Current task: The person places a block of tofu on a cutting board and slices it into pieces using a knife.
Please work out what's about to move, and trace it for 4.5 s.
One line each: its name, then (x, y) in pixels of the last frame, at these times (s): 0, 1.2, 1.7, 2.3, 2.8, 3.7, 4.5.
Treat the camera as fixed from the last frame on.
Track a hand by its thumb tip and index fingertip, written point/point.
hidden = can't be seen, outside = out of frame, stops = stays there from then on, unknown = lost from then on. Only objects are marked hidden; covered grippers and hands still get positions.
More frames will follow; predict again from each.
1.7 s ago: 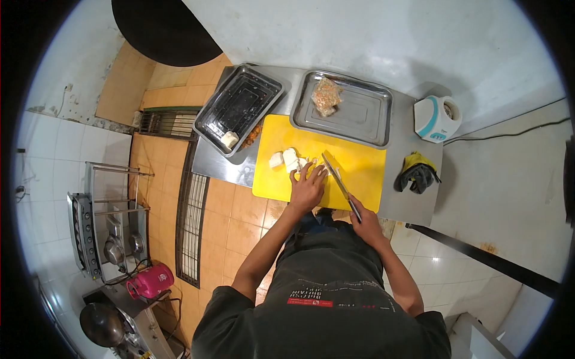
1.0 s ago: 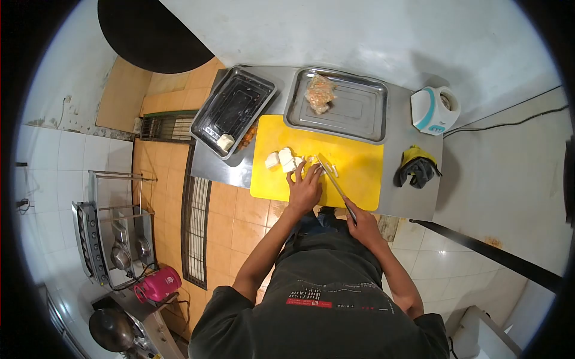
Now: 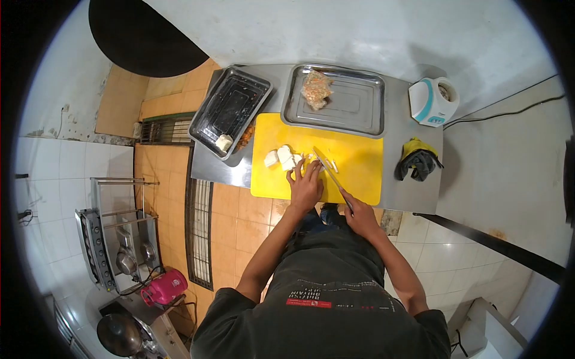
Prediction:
right hand: (346, 206)/(342, 187) (349, 212)/(345, 192) (348, 209)/(343, 192) (350, 207)/(347, 188) (346, 210)/(342, 191) (357, 218)/(351, 200) (355, 210)/(352, 190)

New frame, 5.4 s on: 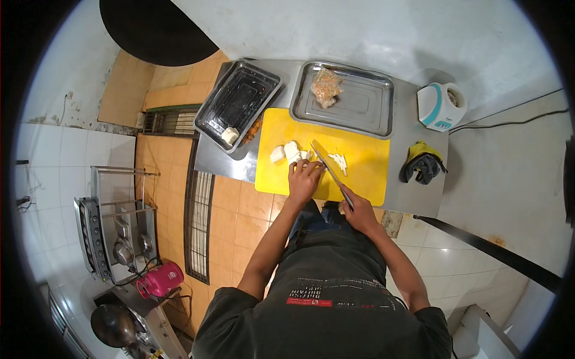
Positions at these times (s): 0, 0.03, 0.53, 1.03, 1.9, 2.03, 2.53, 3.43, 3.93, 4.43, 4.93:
kitchen knife with black handle: (333, 176) (333, 176) (341, 188) (355, 190) (338, 185) (338, 185) (344, 192) (352, 193) (358, 195) (358, 195) (363, 197)
right hand: (344, 202)/(340, 182) (345, 202)/(341, 182) (354, 214)/(349, 195) (367, 219)/(363, 200) (350, 210)/(346, 193) (349, 211)/(346, 194) (359, 216)/(353, 198) (370, 218)/(364, 202) (377, 217)/(370, 203) (377, 217)/(370, 203) (387, 220)/(378, 205)

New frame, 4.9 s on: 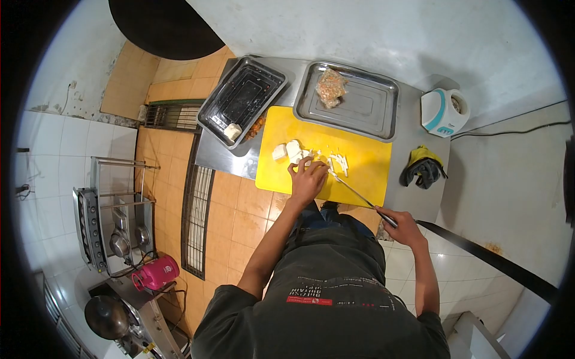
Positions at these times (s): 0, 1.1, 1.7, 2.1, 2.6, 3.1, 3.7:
kitchen knife with black handle: (363, 198) (352, 195) (350, 189) (349, 187) (338, 184) (328, 181) (338, 183)
left hand: (325, 175)/(327, 168) (320, 174)/(317, 155) (309, 169)/(308, 148) (309, 168)/(306, 149) (302, 169)/(302, 157) stops
right hand: (385, 222)/(377, 207) (367, 223)/(363, 205) (365, 215)/(360, 197) (362, 214)/(358, 195) (351, 210)/(348, 191) (342, 205)/(337, 188) (348, 208)/(346, 190)

